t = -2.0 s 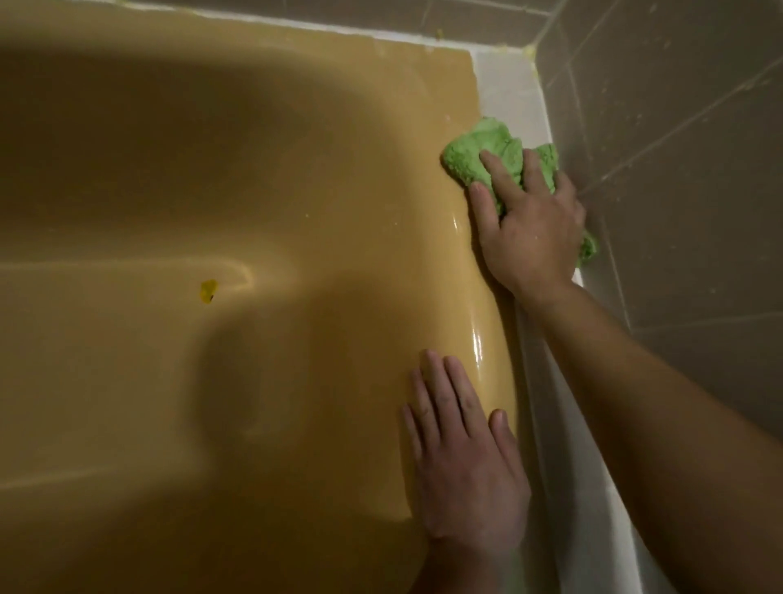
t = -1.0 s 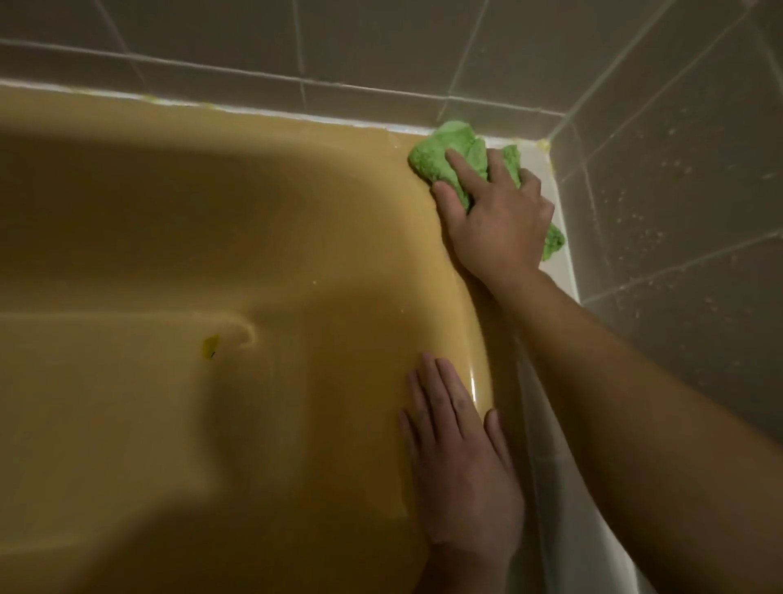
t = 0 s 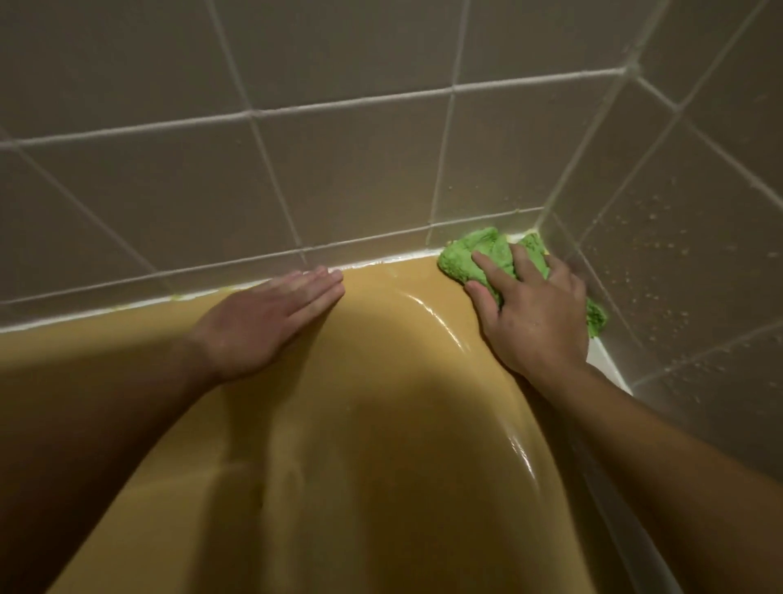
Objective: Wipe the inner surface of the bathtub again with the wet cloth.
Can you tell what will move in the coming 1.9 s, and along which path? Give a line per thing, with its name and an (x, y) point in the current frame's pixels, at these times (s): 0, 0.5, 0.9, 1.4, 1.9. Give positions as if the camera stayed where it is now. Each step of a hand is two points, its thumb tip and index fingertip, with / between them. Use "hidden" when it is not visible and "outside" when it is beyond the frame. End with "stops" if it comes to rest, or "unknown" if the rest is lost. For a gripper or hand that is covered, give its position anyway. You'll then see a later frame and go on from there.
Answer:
green cloth: (504, 267) (410, 283) (470, 284) (515, 259) (541, 265)
left hand: (294, 313)/(336, 280) (268, 335)/(311, 296) (264, 340)/(306, 296) (254, 349)/(299, 305) (249, 355)/(294, 312)
right hand: (473, 279)/(480, 252) (377, 308)/(386, 275) (429, 288)/(453, 269) (485, 253)/(512, 234) (507, 271)/(533, 221)

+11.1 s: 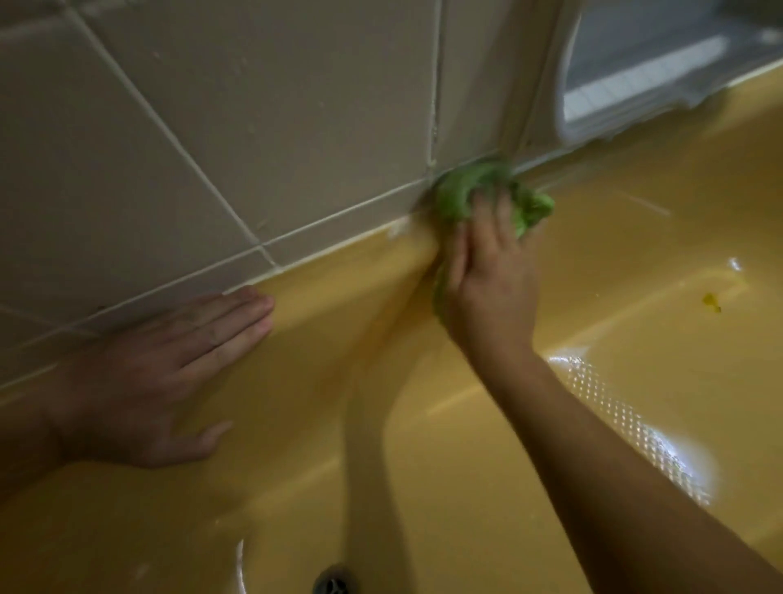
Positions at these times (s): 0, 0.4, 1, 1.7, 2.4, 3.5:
green cloth: hidden (324, 279) (422, 229) (80, 388) outside outside

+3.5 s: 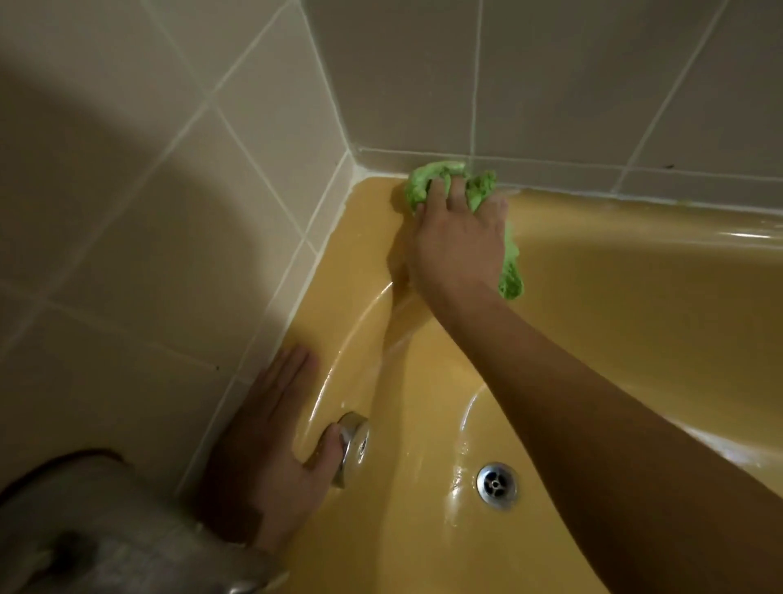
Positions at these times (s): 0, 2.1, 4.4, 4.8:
green cloth: (455, 202) (322, 321) outside outside
left hand: (337, 426)/(316, 356) (277, 572)/(264, 552) unknown
right hand: (436, 212)/(449, 181) (273, 388)/(297, 290) outside outside

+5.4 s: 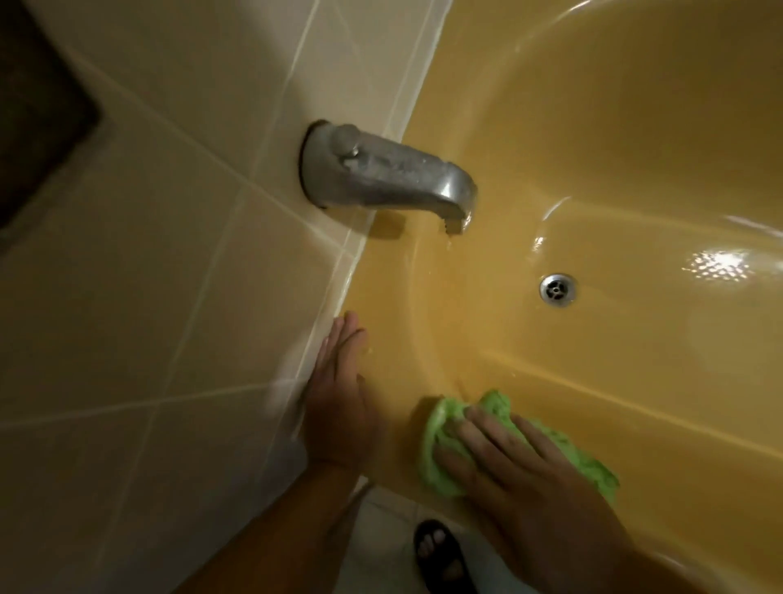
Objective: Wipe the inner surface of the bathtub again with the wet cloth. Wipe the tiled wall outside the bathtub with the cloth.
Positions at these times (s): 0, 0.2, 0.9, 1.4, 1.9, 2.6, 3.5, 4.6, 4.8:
green cloth: (489, 441) (451, 404) (648, 544) outside outside outside outside outside outside
left hand: (349, 370)/(360, 330) (358, 352)/(375, 317) (479, 458)/(504, 431) (631, 577)/(686, 557) outside outside outside outside outside
right hand: (474, 498)/(444, 447) (428, 459)/(419, 386) (581, 563)/(620, 508) outside outside outside outside outside outside

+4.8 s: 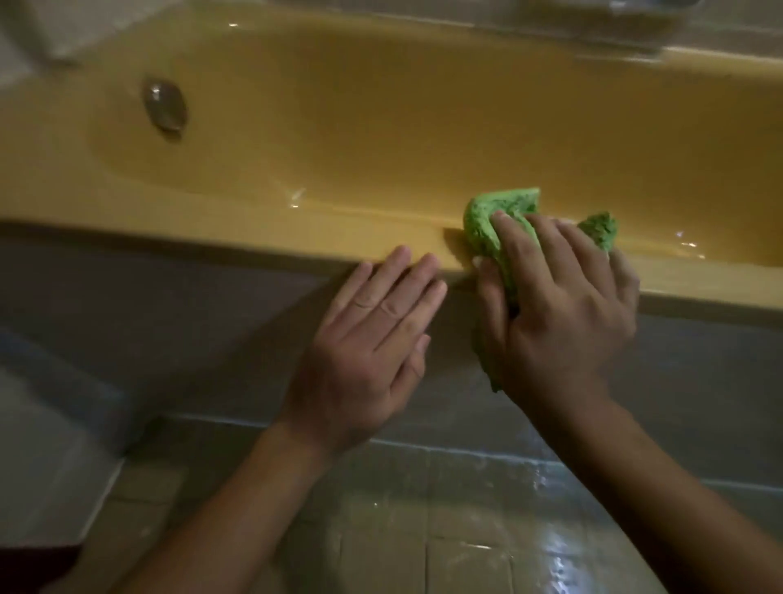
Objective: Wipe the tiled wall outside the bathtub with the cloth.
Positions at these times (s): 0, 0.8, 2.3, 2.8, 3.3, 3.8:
green cloth: (524, 239) outside (325, 327) (399, 355) (403, 371) (383, 377)
left hand: (416, 326)/(430, 279) (164, 370)/(68, 335) (189, 356)/(176, 309) (249, 360)/(251, 311) (268, 386)/(273, 317) (243, 406)/(263, 346)
right hand: (492, 258)/(502, 216) outside (349, 353)/(287, 343) (414, 380)/(366, 362) (414, 401)/(377, 380) (403, 397)/(363, 384)

